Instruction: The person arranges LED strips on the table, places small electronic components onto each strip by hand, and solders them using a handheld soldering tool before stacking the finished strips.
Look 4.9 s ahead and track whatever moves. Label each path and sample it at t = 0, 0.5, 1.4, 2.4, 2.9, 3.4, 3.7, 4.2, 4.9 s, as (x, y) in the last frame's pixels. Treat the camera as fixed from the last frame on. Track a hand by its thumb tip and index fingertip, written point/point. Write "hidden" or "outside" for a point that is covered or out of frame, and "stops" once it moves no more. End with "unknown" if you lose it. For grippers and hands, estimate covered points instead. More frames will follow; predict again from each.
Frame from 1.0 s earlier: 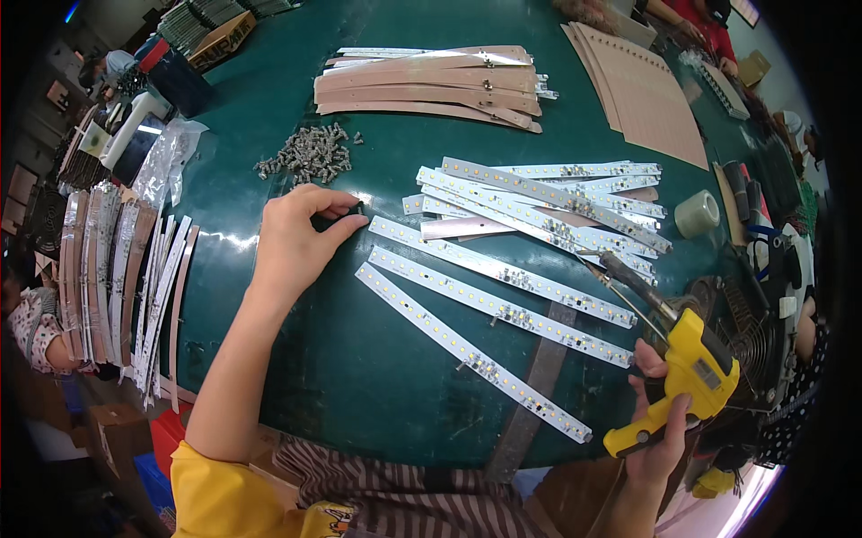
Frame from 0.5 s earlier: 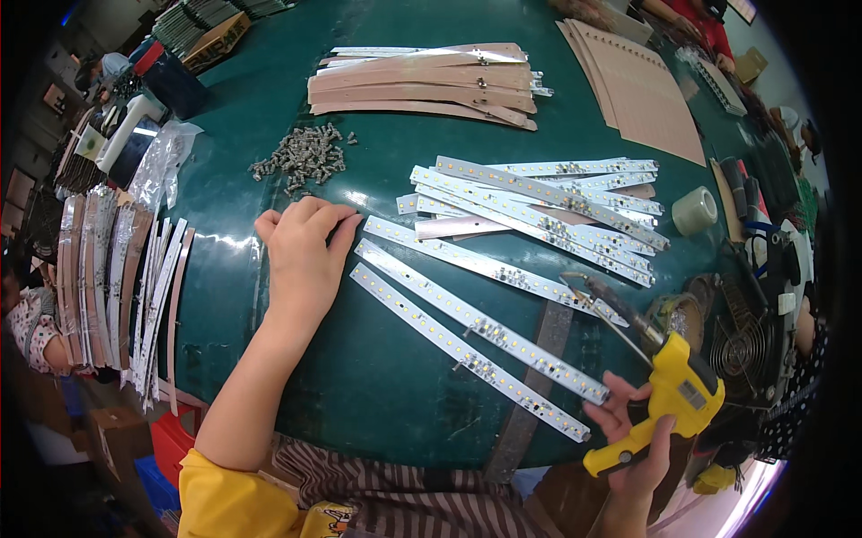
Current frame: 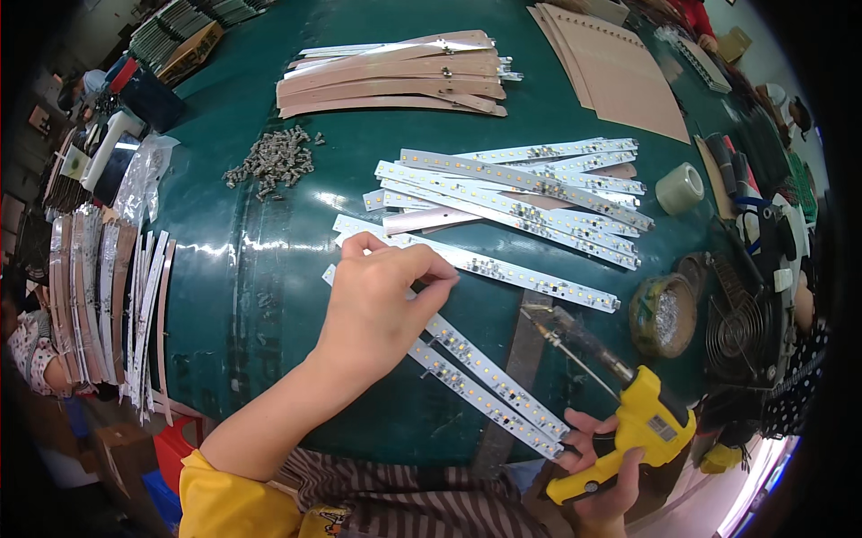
yellow soldering gun: (646, 412) (670, 397) (660, 395) (658, 396) (659, 384) (637, 361) (642, 363) (652, 360) (697, 350)
white LED strip: (482, 265) (482, 265) (482, 265) (482, 265) (482, 265) (482, 265) (482, 265) (482, 265) (519, 295)
left hand: (440, 279)/(436, 278) (461, 284)/(454, 272) (459, 283)/(451, 276) (454, 282)/(458, 274) (456, 283)/(462, 252) (449, 278)/(465, 228) (447, 277)/(473, 221) (449, 277)/(483, 235) (518, 293)/(530, 282)
right hand: (646, 442)/(604, 424) (669, 431)/(625, 408) (660, 436)/(615, 413) (658, 435)/(614, 412) (660, 428)/(616, 403) (623, 408)/(607, 366) (632, 408)/(612, 367) (633, 406)/(621, 362) (672, 388)/(666, 342)

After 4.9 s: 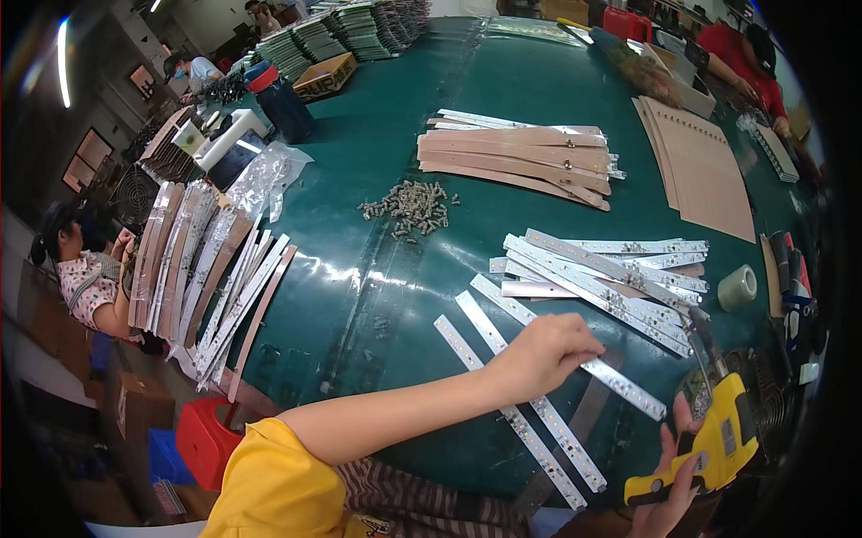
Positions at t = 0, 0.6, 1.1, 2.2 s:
yellow soldering gun: (721, 424) (699, 459) (692, 466) (631, 467)
white LED strip: (587, 360) (554, 367) stops
left hand: (587, 358)/(599, 350) (535, 375)/(547, 356) (527, 369)/(535, 349) (526, 372)/(547, 324)
right hand: (694, 453)/(698, 416) (664, 491)/(668, 453) (656, 495)/(656, 459) (605, 500)/(621, 468)

